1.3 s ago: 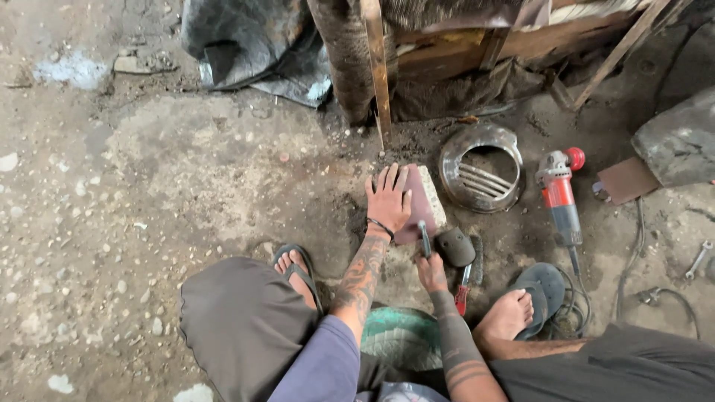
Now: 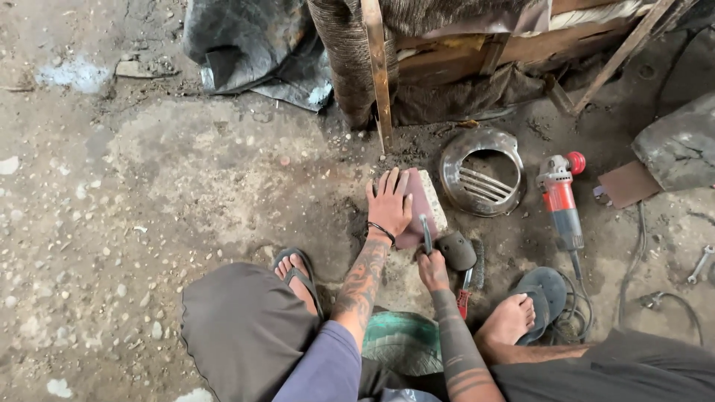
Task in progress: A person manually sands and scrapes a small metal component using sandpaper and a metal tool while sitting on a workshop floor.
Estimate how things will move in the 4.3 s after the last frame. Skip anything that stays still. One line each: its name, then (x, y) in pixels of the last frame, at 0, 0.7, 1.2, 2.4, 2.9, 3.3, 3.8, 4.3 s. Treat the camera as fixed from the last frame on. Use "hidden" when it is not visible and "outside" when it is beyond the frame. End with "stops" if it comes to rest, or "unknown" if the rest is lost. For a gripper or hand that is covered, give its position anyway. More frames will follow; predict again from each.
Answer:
small slender metal component: (427, 234) (424, 225) (427, 237) (430, 244) (426, 224) (431, 248) (428, 231) (429, 234)

